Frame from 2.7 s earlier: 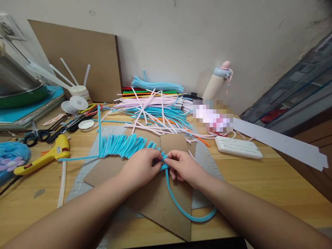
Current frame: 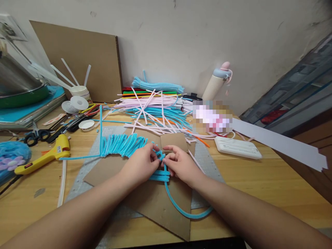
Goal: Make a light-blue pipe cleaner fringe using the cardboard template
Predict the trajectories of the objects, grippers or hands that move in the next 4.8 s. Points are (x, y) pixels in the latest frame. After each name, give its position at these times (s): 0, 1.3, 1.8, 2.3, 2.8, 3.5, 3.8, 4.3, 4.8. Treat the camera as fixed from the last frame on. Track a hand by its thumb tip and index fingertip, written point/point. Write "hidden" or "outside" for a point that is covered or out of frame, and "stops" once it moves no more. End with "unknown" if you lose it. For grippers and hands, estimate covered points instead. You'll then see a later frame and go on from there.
left hand: (159, 160)/(160, 152) (158, 161)/(160, 163) (157, 166)/(161, 169) (155, 155)/(157, 158) (158, 161)/(160, 164) (157, 158)/(157, 162) (155, 158)/(156, 160) (155, 164)/(158, 166) (157, 158)/(157, 158)
right hand: (163, 159)/(163, 150) (162, 160)/(166, 160) (165, 153)/(165, 157) (164, 160)/(163, 156) (163, 160)/(162, 155) (162, 158)/(164, 157) (162, 162)/(164, 155) (162, 158)/(162, 160) (163, 160)/(161, 156)

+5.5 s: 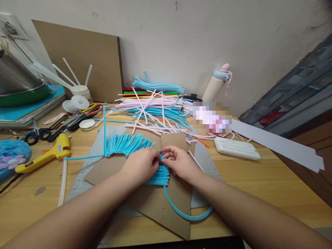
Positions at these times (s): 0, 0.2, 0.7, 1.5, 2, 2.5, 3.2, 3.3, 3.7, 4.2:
light-blue folded pipe cleaner fringe: (134, 145) (135, 145) (134, 145) (135, 145) (135, 146) (135, 145) (136, 145) (136, 145) (138, 146) (140, 152)
left hand: (155, 161)/(158, 163) (156, 162)/(158, 166) (156, 159)/(157, 159) (155, 164)/(157, 167) (154, 160)/(156, 161) (155, 158)/(156, 159) (155, 162)/(158, 165) (155, 162)/(158, 164) (158, 167)/(162, 169) (161, 177)/(171, 169)
right hand: (162, 161)/(162, 153) (162, 157)/(162, 159) (164, 161)/(162, 154) (161, 162)/(160, 155) (165, 152)/(164, 154) (161, 162)/(167, 155) (161, 159)/(161, 153) (162, 158)/(161, 157) (164, 151)/(165, 154) (165, 144)/(167, 145)

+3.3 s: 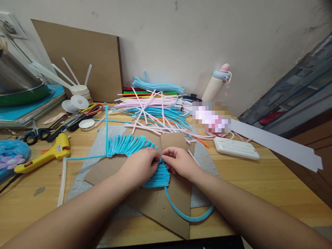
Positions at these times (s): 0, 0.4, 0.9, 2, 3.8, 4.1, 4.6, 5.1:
light-blue folded pipe cleaner fringe: (136, 145) (137, 146) (139, 152) (151, 171) (153, 164) (155, 167) stops
long light-blue pipe cleaner: (178, 212) (180, 207) (178, 208) (168, 212) (175, 206) (175, 207) (171, 211) (173, 209)
left hand: (155, 162)/(158, 164) (158, 166)/(162, 169) (161, 177)/(170, 169) (155, 153)/(155, 155) (152, 153)/(149, 152) (154, 159)/(153, 160) (152, 154)/(152, 157) (154, 158)/(153, 161)
right hand: (162, 158)/(161, 157) (164, 150)/(165, 154) (164, 144)/(167, 145) (160, 155)/(158, 155) (162, 151)/(162, 146) (162, 151)/(161, 147) (161, 155)/(156, 155) (159, 155)/(157, 145)

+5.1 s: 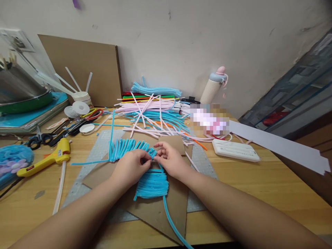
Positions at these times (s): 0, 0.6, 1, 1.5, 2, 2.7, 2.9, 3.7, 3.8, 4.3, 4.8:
long light-blue pipe cleaner: (168, 214) (179, 204) (172, 209) (172, 210) (172, 209) (169, 211) (169, 212) (170, 212) (169, 212) (174, 207) (176, 207)
left hand: (150, 161)/(150, 164) (152, 165)/(154, 168) (150, 158)/(152, 156) (153, 164)/(153, 161) (148, 166)/(151, 167) (146, 157)/(145, 160) (148, 158)/(146, 160) (153, 161)/(152, 162) (153, 163)/(152, 163) (151, 166)/(158, 164) (153, 163)/(156, 164)
right hand: (155, 158)/(153, 149) (163, 144)/(163, 149) (160, 148)/(161, 151) (160, 150)/(161, 151) (160, 150)/(161, 151) (157, 155)/(157, 154) (155, 158)/(153, 159) (154, 157)/(154, 156) (155, 156)/(155, 156) (158, 148)/(160, 150) (159, 147)/(161, 149)

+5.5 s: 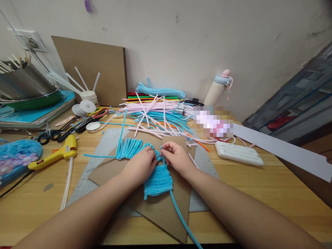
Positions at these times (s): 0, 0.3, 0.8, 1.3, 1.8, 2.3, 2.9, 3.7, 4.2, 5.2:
long light-blue pipe cleaner: (175, 207) (174, 206) (174, 207) (178, 204) (177, 203) (175, 203) (175, 204) (173, 206) (181, 201) (176, 206)
left hand: (156, 159)/(155, 163) (152, 153)/(151, 158) (154, 157)/(153, 160) (155, 162)/(161, 164) (155, 161)/(156, 160) (151, 155)/(153, 156) (151, 161)/(152, 163) (153, 160)/(156, 160) (156, 162)/(162, 163) (153, 154)/(153, 156)
right hand: (161, 150)/(163, 150) (159, 153)/(158, 151) (159, 156)/(156, 152) (162, 147)/(163, 148) (162, 147)/(164, 148) (161, 151)/(160, 149) (159, 152)/(159, 149) (159, 154)/(157, 149) (165, 144)/(165, 148) (160, 153)/(158, 148)

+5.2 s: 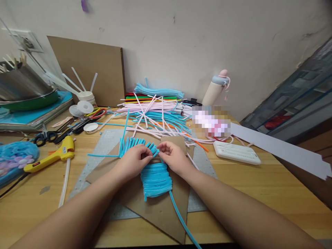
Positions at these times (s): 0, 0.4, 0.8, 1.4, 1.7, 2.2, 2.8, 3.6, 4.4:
long light-blue pipe cleaner: (174, 206) (175, 206) (175, 205) (175, 205) (174, 206) (174, 207) (173, 207) (171, 207) (180, 202)
left hand: (152, 154)/(152, 156) (150, 153)/(148, 154) (148, 155)/(148, 155) (149, 155)/(149, 156) (147, 152)/(146, 151) (144, 156)/(144, 156) (150, 156)/(148, 155) (148, 156)/(151, 156) (150, 161)/(156, 163)
right hand: (159, 153)/(157, 149) (159, 155)/(156, 146) (159, 155)/(156, 147) (158, 156)/(155, 146) (159, 156)/(156, 147) (158, 156)/(157, 153) (158, 156)/(157, 153) (158, 157)/(156, 152) (160, 146)/(160, 148)

